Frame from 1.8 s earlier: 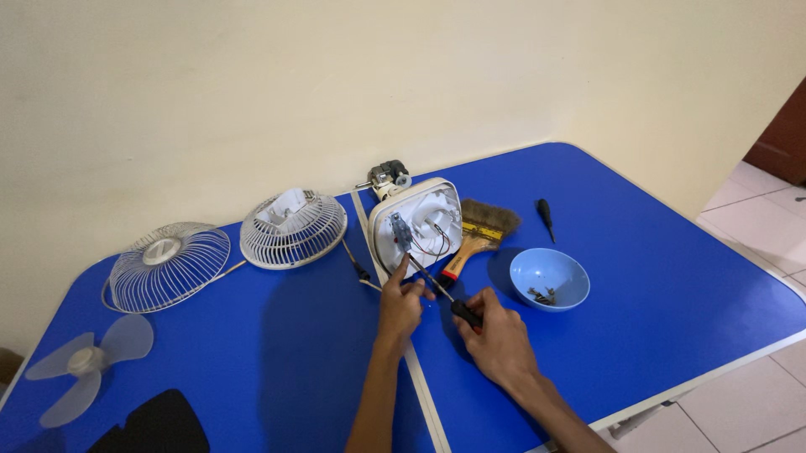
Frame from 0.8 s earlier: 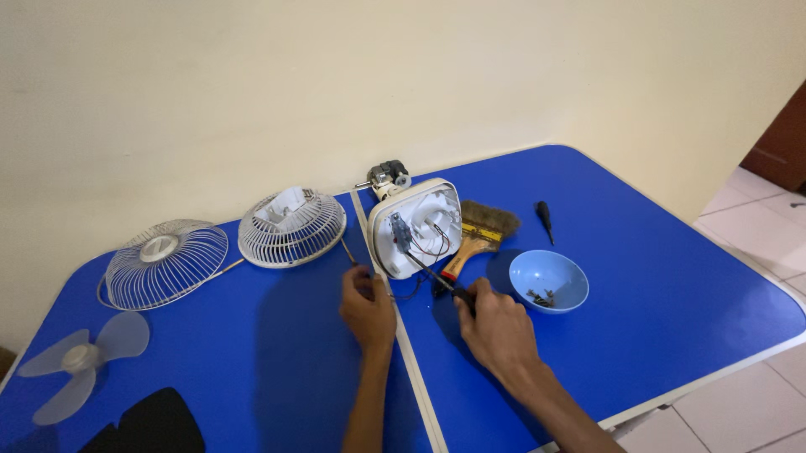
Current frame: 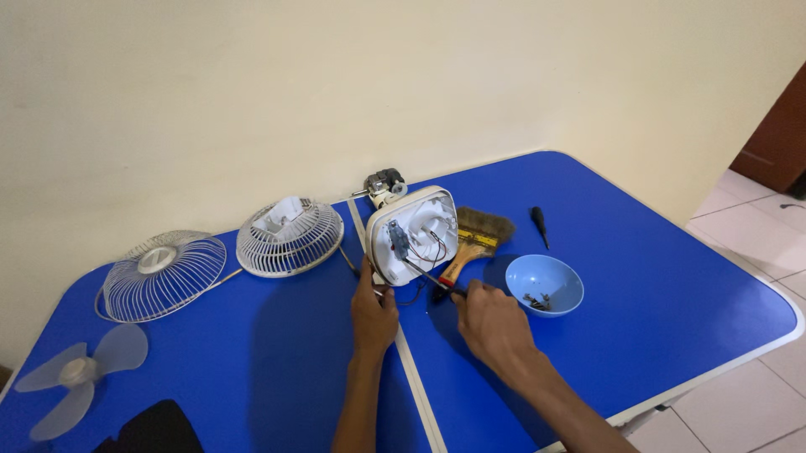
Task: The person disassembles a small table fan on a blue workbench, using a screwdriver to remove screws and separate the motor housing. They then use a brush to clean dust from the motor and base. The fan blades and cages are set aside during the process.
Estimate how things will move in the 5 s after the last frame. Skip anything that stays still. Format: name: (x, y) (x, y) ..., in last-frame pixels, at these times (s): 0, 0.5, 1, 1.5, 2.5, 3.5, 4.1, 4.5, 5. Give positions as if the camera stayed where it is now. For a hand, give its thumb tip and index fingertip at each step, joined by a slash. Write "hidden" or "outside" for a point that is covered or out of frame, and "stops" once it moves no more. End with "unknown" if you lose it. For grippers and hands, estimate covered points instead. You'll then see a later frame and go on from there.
right hand: (455, 296)/(473, 301) (452, 295)/(472, 304) (449, 297)/(468, 305) (442, 297)/(462, 301) (440, 296)/(460, 306) (442, 304)/(462, 290) (442, 302)/(463, 298) (445, 305)/(461, 289) (443, 305)/(461, 289)

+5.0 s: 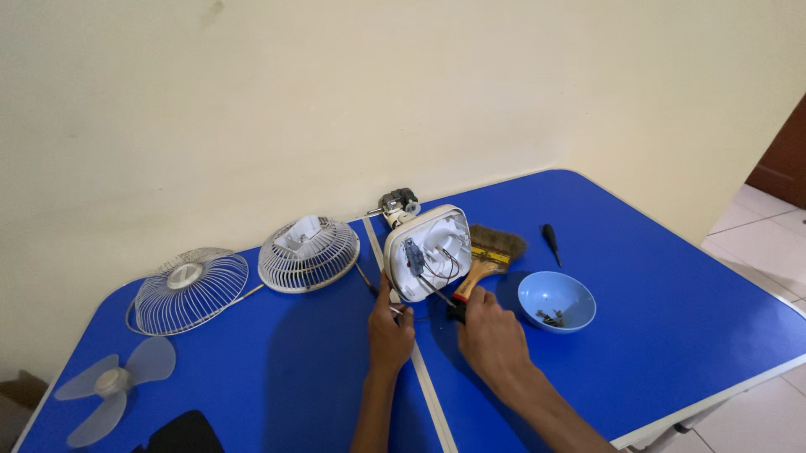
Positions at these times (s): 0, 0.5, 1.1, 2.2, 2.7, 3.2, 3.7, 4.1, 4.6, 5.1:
long screwdriver with black and red handle: (456, 308) (455, 309) (455, 308) (454, 310) (456, 309) (460, 307) (474, 283) (467, 281) stops
right hand: (460, 321)/(477, 305) (460, 323)/(476, 303) (453, 316)/(474, 308) (456, 322)/(469, 304) (453, 320)/(475, 310) (455, 318)/(474, 336) (468, 297)/(495, 290) (463, 294)/(486, 287) stops

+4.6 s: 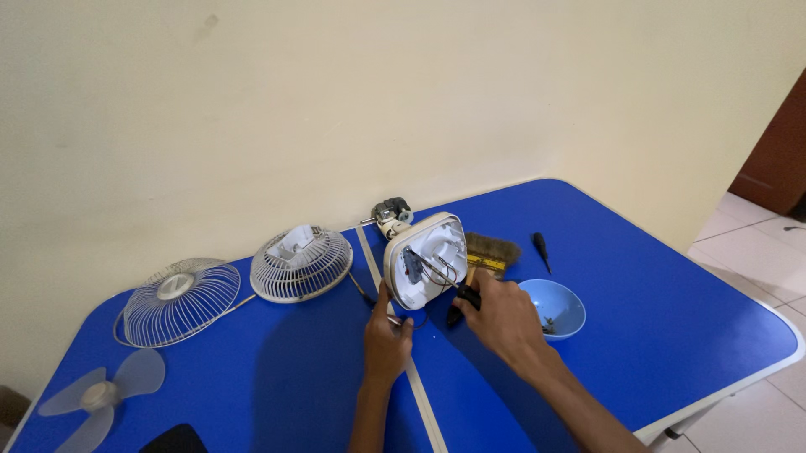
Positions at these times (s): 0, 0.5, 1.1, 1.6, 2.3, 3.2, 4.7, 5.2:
left hand: (410, 321)/(382, 279) (409, 322)/(382, 278) (409, 321)/(381, 277) (408, 321)/(382, 277) (409, 323)/(383, 279) (404, 277)/(386, 229) (396, 276)/(387, 233) (394, 279)/(388, 234)
right hand: (455, 302)/(476, 292) (457, 304)/(479, 294) (456, 305)/(478, 293) (455, 301)/(476, 293) (447, 291)/(468, 287) (451, 291)/(472, 285) (458, 297)/(460, 280) (448, 295)/(466, 281)

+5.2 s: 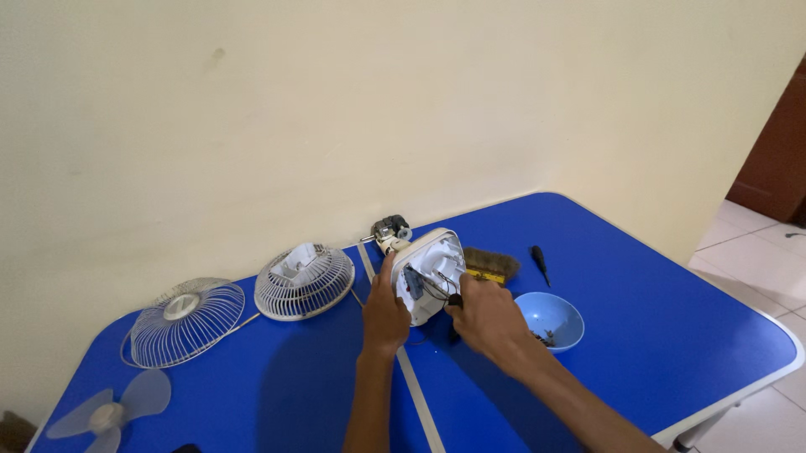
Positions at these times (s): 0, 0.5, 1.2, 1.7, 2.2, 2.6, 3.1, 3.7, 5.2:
long screwdriver with black and red handle: (453, 299) (453, 301) (458, 297) (599, 293) (614, 293) (608, 285) (569, 269) stops
table fan body with base and motor: (419, 267) (420, 265) (422, 264) (419, 272) (421, 272) (420, 272) (416, 277) (415, 269) (339, 286)
left hand: (398, 294)/(391, 251) (399, 294)/(388, 252) (400, 296)/(390, 251) (406, 280)/(382, 263) (370, 268)/(392, 278) (385, 261)/(408, 267) (399, 254)/(416, 264) (408, 258)/(418, 268) (345, 268)/(324, 248)
right hand: (451, 310)/(468, 295) (446, 307)/(462, 294) (449, 304)/(469, 306) (587, 301)/(606, 307) (613, 311)/(628, 305) (611, 308)/(625, 298) (569, 269)/(585, 258) (428, 243)/(440, 216) (395, 316)/(393, 289)

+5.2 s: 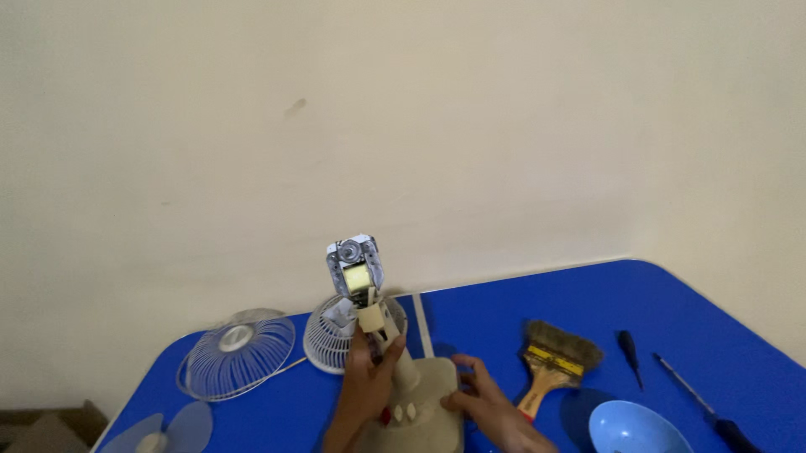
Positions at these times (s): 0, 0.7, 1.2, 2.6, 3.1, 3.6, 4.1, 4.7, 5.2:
table fan body with base and motor: (393, 352) (340, 401) (325, 407) (342, 381) (332, 378) (340, 377) (344, 382) stops
wide paintbrush with wooden handle: (552, 370) (552, 370) (552, 370) (552, 370) (552, 370) (552, 370) (553, 374) (536, 349) (423, 344)
white power cord with black taped end: (409, 370) (409, 370) (418, 377) (446, 351) stops
left hand: (401, 337)/(382, 310) (356, 399)/(341, 372) (344, 403)/(333, 378) (366, 377)/(335, 344) (298, 307)/(316, 286) (312, 308)/(317, 285) (358, 341)/(312, 288) (363, 354)/(311, 290) (326, 368)/(292, 328)
right hand: (450, 397)/(450, 361) (410, 416)/(412, 386) (426, 412)/(426, 397) (370, 338)/(384, 297) (325, 345)/(329, 278) (336, 343)/(353, 275) (504, 393)/(528, 373) (523, 345)/(520, 350) (464, 397)/(455, 352)

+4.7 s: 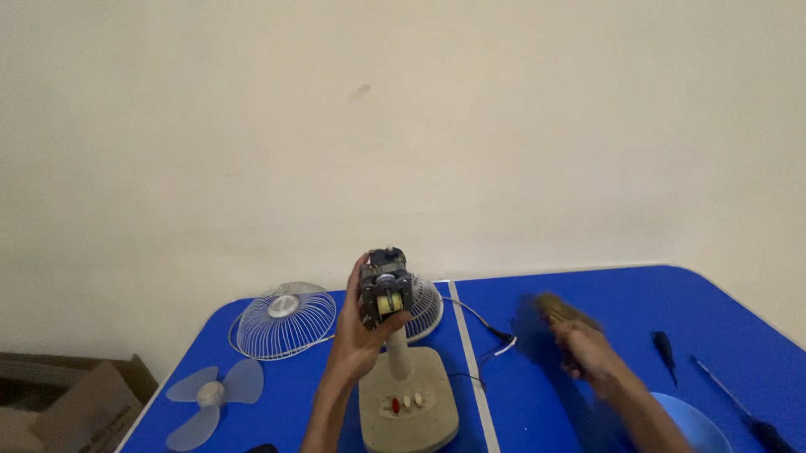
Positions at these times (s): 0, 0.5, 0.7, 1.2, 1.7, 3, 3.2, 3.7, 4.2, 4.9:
table fan body with base and motor: (397, 342) (394, 342) (392, 343) (387, 343) (383, 344) (367, 362) stops
wide paintbrush with wooden handle: (569, 333) (467, 313) (461, 336) (482, 300) (424, 323) (333, 373) (355, 383) (372, 386) (391, 396) (412, 401)
left hand: (412, 315)/(366, 254) (378, 325)/(345, 288) (387, 327)/(351, 289) (391, 316)/(348, 260) (365, 304)/(342, 259) (291, 315)/(340, 288) (287, 317)/(344, 288) (300, 329)/(346, 302) (318, 342)/(358, 319) (319, 348)/(355, 321)
right hand: (556, 329)/(552, 334) (505, 363)/(497, 324) (499, 374)/(494, 341) (545, 299)/(549, 289) (440, 361)/(434, 330) (378, 417)/(354, 362) (371, 421)/(361, 380) (400, 420)/(389, 392) (417, 429)/(409, 403) (432, 440)/(411, 408)

